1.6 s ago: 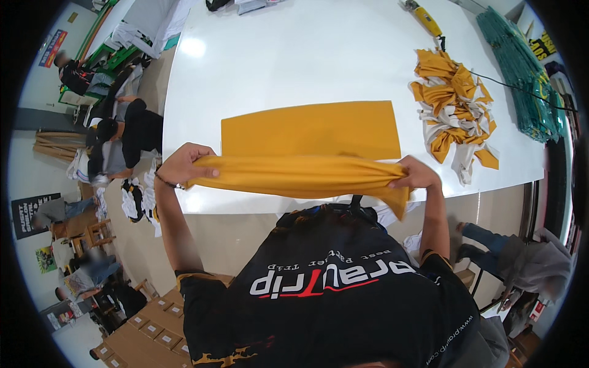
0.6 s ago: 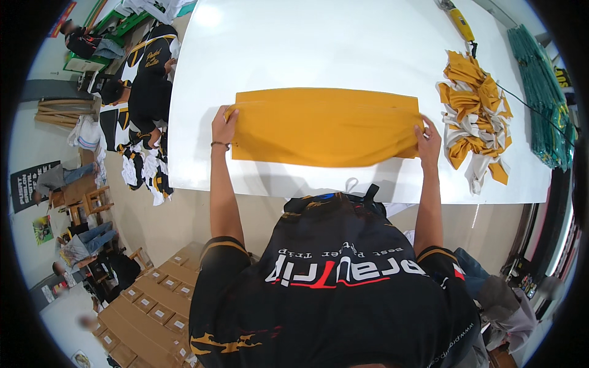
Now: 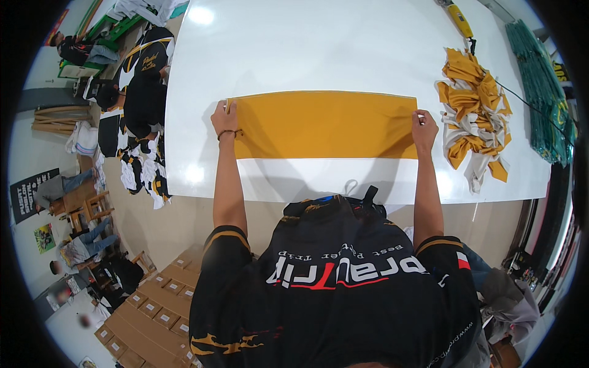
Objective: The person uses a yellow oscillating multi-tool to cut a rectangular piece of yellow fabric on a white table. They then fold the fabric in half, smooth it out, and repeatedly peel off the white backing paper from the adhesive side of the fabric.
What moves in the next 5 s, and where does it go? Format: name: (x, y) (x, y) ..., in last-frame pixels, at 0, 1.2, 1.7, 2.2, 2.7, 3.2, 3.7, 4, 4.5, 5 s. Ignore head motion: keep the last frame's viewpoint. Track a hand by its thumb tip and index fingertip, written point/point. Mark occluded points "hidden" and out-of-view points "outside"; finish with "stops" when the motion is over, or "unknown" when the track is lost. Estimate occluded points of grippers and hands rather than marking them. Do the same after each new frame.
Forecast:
yellow fabric panel with white back: hidden hidden hidden hidden hidden (460, 121) (467, 97) (460, 102) (456, 117) (297, 103)
left hand: (235, 102)/(228, 103) (233, 106)/(224, 106) (238, 137)/(221, 129) (233, 140)/(221, 132) (230, 137)/(220, 130) (234, 128)/(227, 124) (348, 121)/(344, 104) (425, 133)/(437, 117) (489, 81)/(521, 93) (122, 1)/outside
right hand: (415, 114)/(416, 113) (418, 116)/(420, 115) (414, 137)/(424, 123) (415, 152)/(424, 136) (415, 149)/(423, 138) (447, 123)/(451, 126) (453, 117)/(450, 120) (430, 135)/(434, 134) (468, 135)/(457, 77) (375, 190)/(363, 161)

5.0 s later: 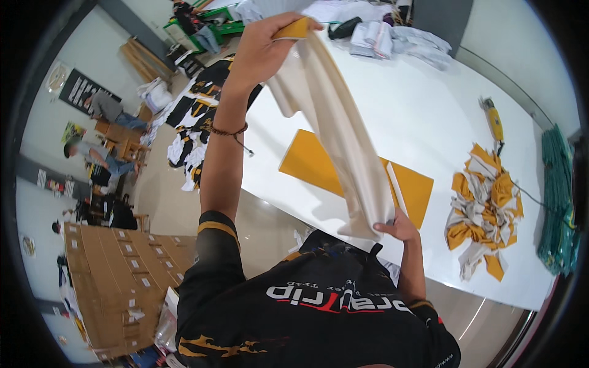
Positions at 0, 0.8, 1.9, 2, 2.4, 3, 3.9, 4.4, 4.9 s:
yellow fabric panel with white back: (341, 129) (327, 207) (326, 193) (319, 186) (296, 139) (369, 126) (360, 178) stops
left hand: (292, 39)/(313, 26) (308, 173)/(316, 166) (308, 160)/(326, 158) (297, 146)/(312, 143) (242, 64)/(251, 63) (280, 82)/(280, 83) (287, 158)/(287, 155) (286, 162)/(286, 159) (285, 166)/(285, 162)
right hand: (373, 228)/(373, 206) (379, 203)/(389, 191) (327, 198)/(333, 187) (329, 201)/(338, 198) (374, 211)/(373, 203) (461, 186)/(463, 174) (424, 218)/(428, 215) (426, 224)/(429, 220) (427, 224)/(430, 221)

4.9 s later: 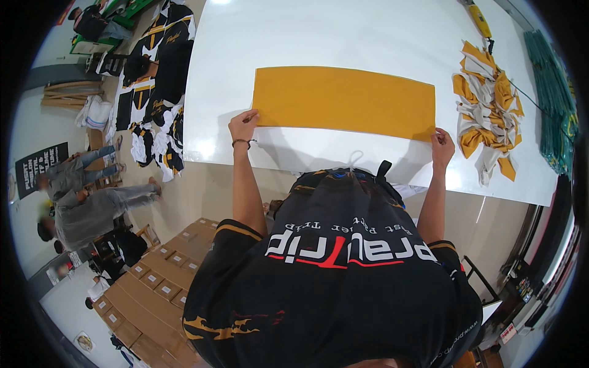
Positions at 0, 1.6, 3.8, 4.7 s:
yellow fabric panel with white back: hidden hidden (313, 57) (346, 48)
left hand: (256, 115)/(254, 110) (390, 56)/(398, 41) (264, 50)/(258, 31) (225, 70)/(227, 58)

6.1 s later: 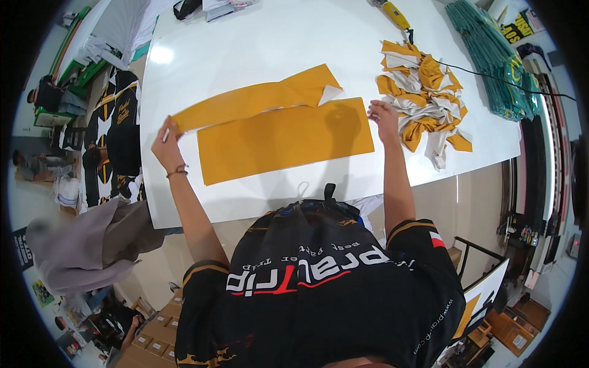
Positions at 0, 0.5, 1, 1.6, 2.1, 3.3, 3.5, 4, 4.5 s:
yellow fabric panel with white back: (260, 98) (261, 104) (263, 62) (284, 125) (286, 135) (285, 139) stops
yellow fabric panel with white back: hidden hidden hidden hidden hidden hidden hidden (402, 93) (425, 55)
left hand: (173, 122)/(170, 116) (185, 119)/(182, 112) (153, 96)/(149, 90) (200, 160)/(197, 153) (203, 174)/(200, 165) (201, 179)/(199, 173) (202, 172)/(197, 165) (198, 167)/(191, 159) (228, 120)/(225, 109)
right hand: (373, 106)/(371, 102) (328, 90)/(328, 85) (371, 47)/(367, 44) (371, 128)/(370, 126) (371, 143)/(372, 140) (372, 143)/(373, 139) (395, 131)/(397, 131) (405, 96)/(406, 92) (462, 37)/(459, 32)

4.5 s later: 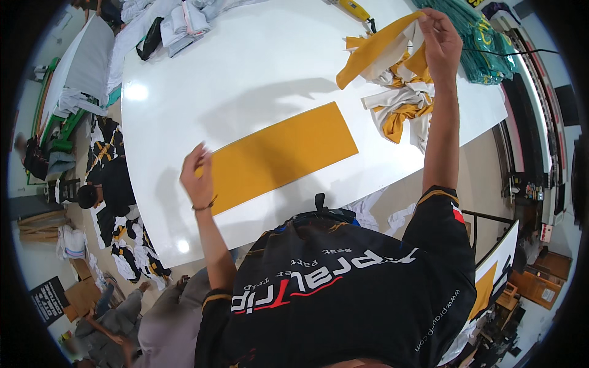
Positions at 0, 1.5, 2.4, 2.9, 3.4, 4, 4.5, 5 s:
yellow fabric panel with white back: (385, 48) (226, 129) (258, 161) (265, 159) (263, 150) (264, 143) (266, 158) (264, 160)
left hand: (208, 158)/(202, 147) (164, 162)/(168, 148) (204, 196)/(196, 190) (200, 197)/(194, 192) (183, 177)/(178, 173) (188, 188)/(184, 182) (196, 199)/(193, 195) (197, 203)/(194, 198)
right hand: (418, 19)/(415, 14) (347, 73)/(340, 66) (353, 131)/(349, 127) (353, 141)/(356, 135) (351, 110)/(352, 104) (353, 119)/(355, 115) (353, 139)/(355, 134) (356, 140)/(357, 135)

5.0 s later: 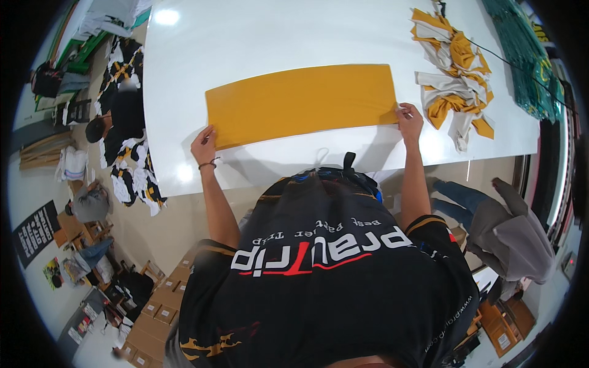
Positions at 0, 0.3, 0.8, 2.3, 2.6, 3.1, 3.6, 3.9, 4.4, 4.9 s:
yellow fabric panel with white back: hidden hidden hidden outside outside (325, 16) (285, 32) (295, 82) (301, 99) (301, 100)
right hand: (398, 111)/(400, 106) (398, 110)/(401, 106) (411, 104)/(414, 104) unknown

